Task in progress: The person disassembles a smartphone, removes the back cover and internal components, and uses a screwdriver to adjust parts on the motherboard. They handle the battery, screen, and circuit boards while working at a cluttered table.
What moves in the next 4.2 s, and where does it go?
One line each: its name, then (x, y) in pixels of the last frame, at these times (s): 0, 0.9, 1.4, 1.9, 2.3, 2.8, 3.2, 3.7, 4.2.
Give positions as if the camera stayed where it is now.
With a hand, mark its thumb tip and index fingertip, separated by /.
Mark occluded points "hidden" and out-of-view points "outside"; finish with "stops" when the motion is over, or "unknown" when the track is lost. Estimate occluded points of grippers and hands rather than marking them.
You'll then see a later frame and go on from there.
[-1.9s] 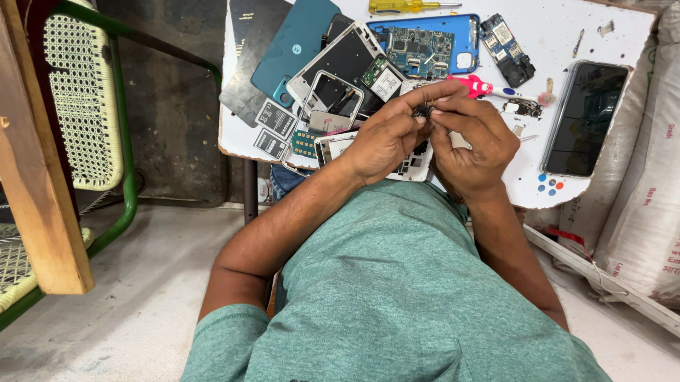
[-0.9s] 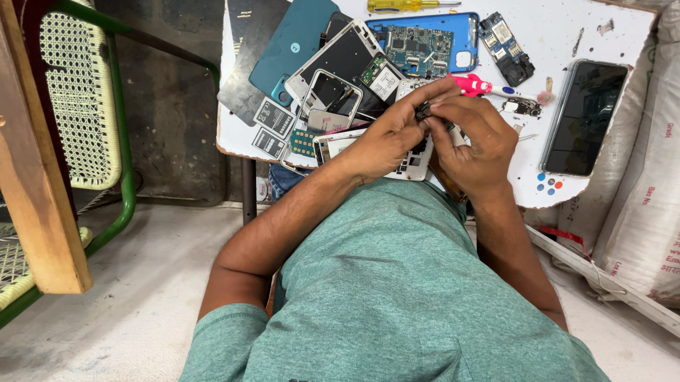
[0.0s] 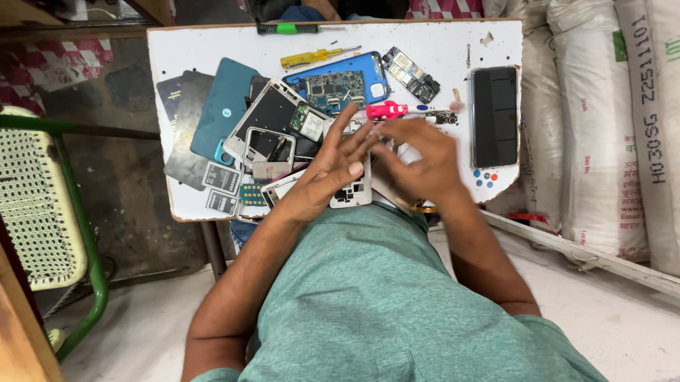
small black phone component: (382, 138) (434, 88) (459, 64) stops
narrow blue motherboard with black end: (411, 74) (424, 77) (335, 153) (333, 163) (340, 164) (360, 164) stops
metal tweezers: (438, 149) (438, 149) (438, 149) (430, 153) (449, 148) (482, 148) (419, 176) (388, 197) (411, 179)
left hand: (358, 166)/(354, 103) (268, 163)/(235, 126) (341, 155)/(351, 133) (342, 158)/(338, 123) (349, 172)/(348, 129) (359, 170)/(348, 110) (362, 167)/(348, 113) (357, 164)/(340, 107) (355, 161)/(354, 114)
right hand: (383, 143)/(385, 125) (431, 92)/(449, 81) (363, 172)/(367, 154) (442, 155)/(435, 146) (470, 147)/(466, 145) (459, 144)/(481, 138) (401, 165)/(419, 156) (378, 172)/(385, 168) (402, 167)/(407, 155)

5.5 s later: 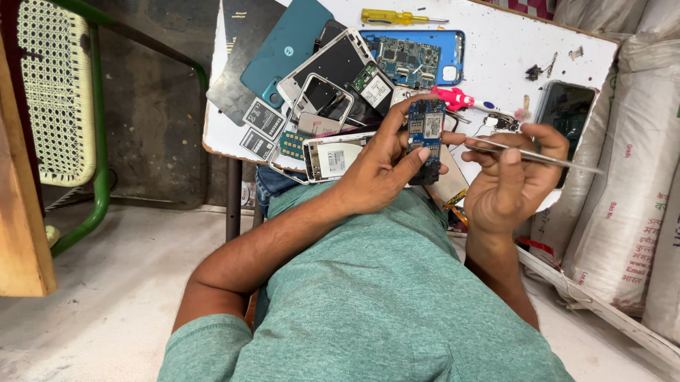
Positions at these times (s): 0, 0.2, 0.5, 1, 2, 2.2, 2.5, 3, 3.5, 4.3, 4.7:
narrow blue motherboard with black end: (425, 141) (424, 142) (428, 143) (430, 146) (423, 151) (423, 153) (422, 156) (421, 155) (421, 149) (416, 146) (412, 143)
metal tweezers: (534, 157) (535, 152) (534, 151) (535, 158) (514, 137) (535, 147) (527, 156) (530, 162) (506, 160) (511, 160) (498, 169)
left hand: (425, 150)/(430, 97) (428, 152)/(437, 115) (437, 163)/(433, 119) (438, 163)/(437, 135) (433, 168)/(429, 132) (441, 170)/(443, 137) (439, 174)/(450, 140) (425, 150)/(443, 122) (427, 155)/(436, 97) (423, 143)/(424, 87) (419, 139)/(422, 89)
right hand: (511, 151)/(529, 129) (507, 145)/(527, 131) (503, 150)/(510, 144) (496, 151)/(509, 143) (476, 136)/(485, 137) (497, 142)/(506, 139) (489, 147)/(499, 142) (485, 147)/(500, 139) (471, 146)/(481, 139) (471, 143)/(483, 135) (462, 146)/(473, 139)

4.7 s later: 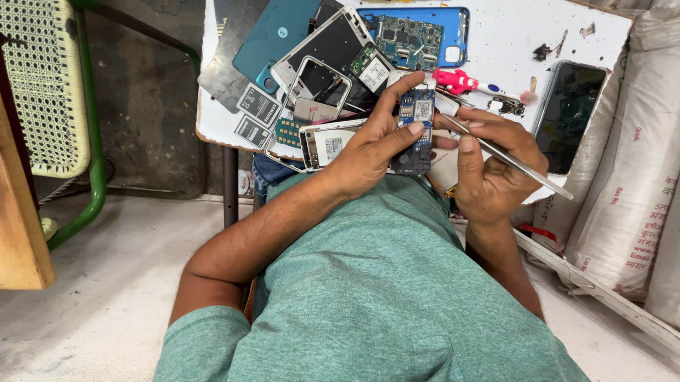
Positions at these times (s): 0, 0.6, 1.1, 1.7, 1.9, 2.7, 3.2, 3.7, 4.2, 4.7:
narrow blue motherboard with black end: (414, 131) (415, 131) (418, 131) (419, 131) (419, 131) (416, 127) (428, 125) (433, 130) (425, 128) (415, 129)
metal tweezers: (504, 156) (504, 155) (502, 146) (504, 149) (504, 149) (538, 152) (554, 138) (549, 130) (540, 145) (481, 163)
left hand: (421, 126)/(424, 73) (421, 128)/(420, 71) (425, 131)/(422, 75) (425, 129)/(421, 77) (426, 130)/(422, 78) (423, 128)/(412, 67) (423, 139)/(439, 94) (429, 145)/(448, 111) (429, 131)/(430, 91) (421, 118)/(413, 77)
right hand: (466, 133)/(477, 125) (455, 135)/(482, 122) (461, 131)/(475, 124) (461, 130)/(474, 124) (461, 130)/(473, 125) (493, 132)/(513, 122) (496, 131)/(524, 126) (508, 132)/(519, 122) (494, 134)/(515, 126) (466, 143)/(466, 139)

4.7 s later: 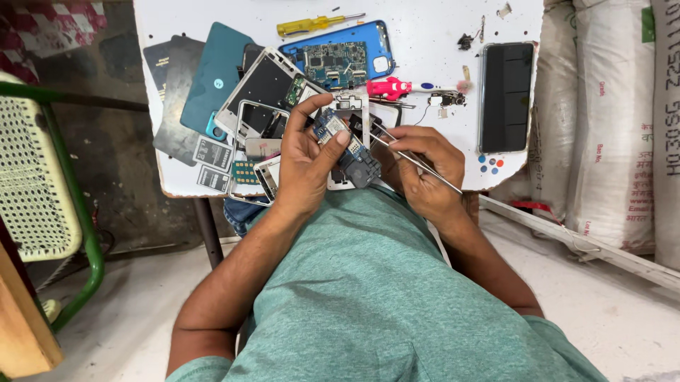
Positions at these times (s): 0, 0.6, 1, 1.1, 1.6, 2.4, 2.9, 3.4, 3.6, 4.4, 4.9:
narrow blue motherboard with black end: (345, 146) (358, 145) (360, 148) (360, 149) (362, 150) stops
metal tweezers: (416, 162) (419, 160) (426, 162) (429, 162) (426, 161) (423, 157) (428, 152) (433, 157) (432, 162) (426, 167) (424, 165)
left hand: (346, 136)/(331, 100) (362, 148)/(344, 98) (363, 151)/(346, 105) (364, 151)/(346, 106) (364, 151)/(346, 109) (365, 150)/(351, 110) (362, 149)/(362, 116) (365, 156)/(361, 115) (367, 157)/(358, 113) (367, 155)/(353, 112) (367, 155)/(351, 111)

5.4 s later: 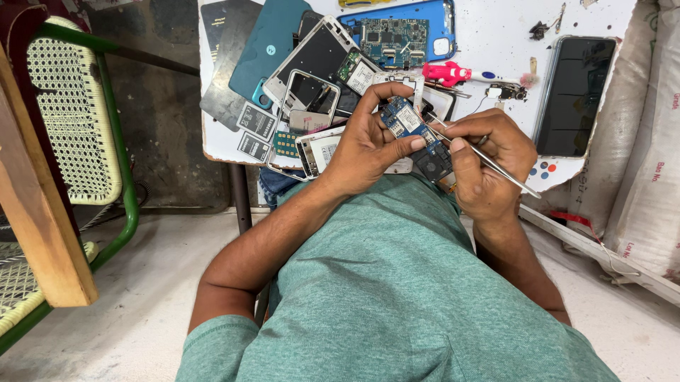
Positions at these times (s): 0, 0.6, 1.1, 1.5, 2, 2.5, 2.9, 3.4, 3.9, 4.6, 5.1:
narrow blue motherboard with black end: (416, 137) (413, 137) (410, 141) (411, 146) (422, 149) (426, 137) (428, 138) (427, 137) (428, 144) (423, 145) (422, 142)
metal tweezers: (483, 157) (482, 154) (481, 152) (483, 157) (482, 151) (487, 135) (484, 134) (484, 147) (488, 164) (481, 176) (481, 179)
left hand: (419, 140)/(409, 91) (420, 141)/(410, 83) (418, 149)/(414, 95) (419, 155)/(418, 102) (426, 158)/(426, 101) (417, 148)/(417, 91) (409, 137)/(417, 99) (401, 125)/(422, 99) (407, 132)/(425, 98) (409, 138)/(423, 94) (410, 149)/(422, 90)
right hand: (460, 136)/(454, 130) (457, 135)/(452, 131) (447, 138)/(444, 133) (444, 145)/(443, 141) (459, 143)/(457, 137) (450, 132)/(461, 113) (454, 127)/(458, 112) (467, 135)/(461, 122) (462, 146)/(455, 134) (454, 156)/(449, 145) (450, 161)/(448, 151)

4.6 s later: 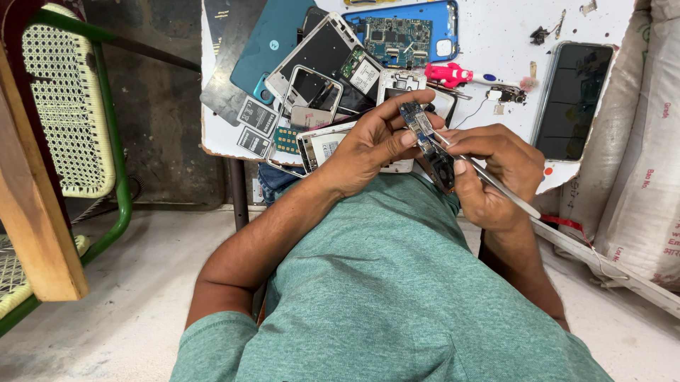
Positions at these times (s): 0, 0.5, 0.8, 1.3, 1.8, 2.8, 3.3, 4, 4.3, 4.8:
narrow blue motherboard with black end: (428, 144) (428, 142) (423, 137) (422, 139) (421, 139) (415, 115) (408, 124) (399, 103) stops
metal tweezers: (487, 176) (487, 180) (487, 179) (488, 178) (487, 177) (481, 171) (523, 164) (462, 127) stops
left hand: (415, 137)/(429, 94) (416, 148)/(429, 89) (420, 161)/(429, 103) (419, 161)/(429, 124) (417, 158)/(433, 120) (415, 142)/(427, 116) (409, 137)/(418, 100) (406, 117)/(402, 67) (407, 122)/(407, 71) (402, 126)/(403, 78)
right hand: (460, 156)/(456, 146) (457, 161)/(455, 151) (460, 159)/(460, 150) (464, 159)/(464, 150) (463, 162)/(460, 152) (458, 154)/(456, 146) (487, 136)/(493, 130) (474, 125)/(480, 115) (472, 94)/(474, 87) (470, 98)/(473, 92)

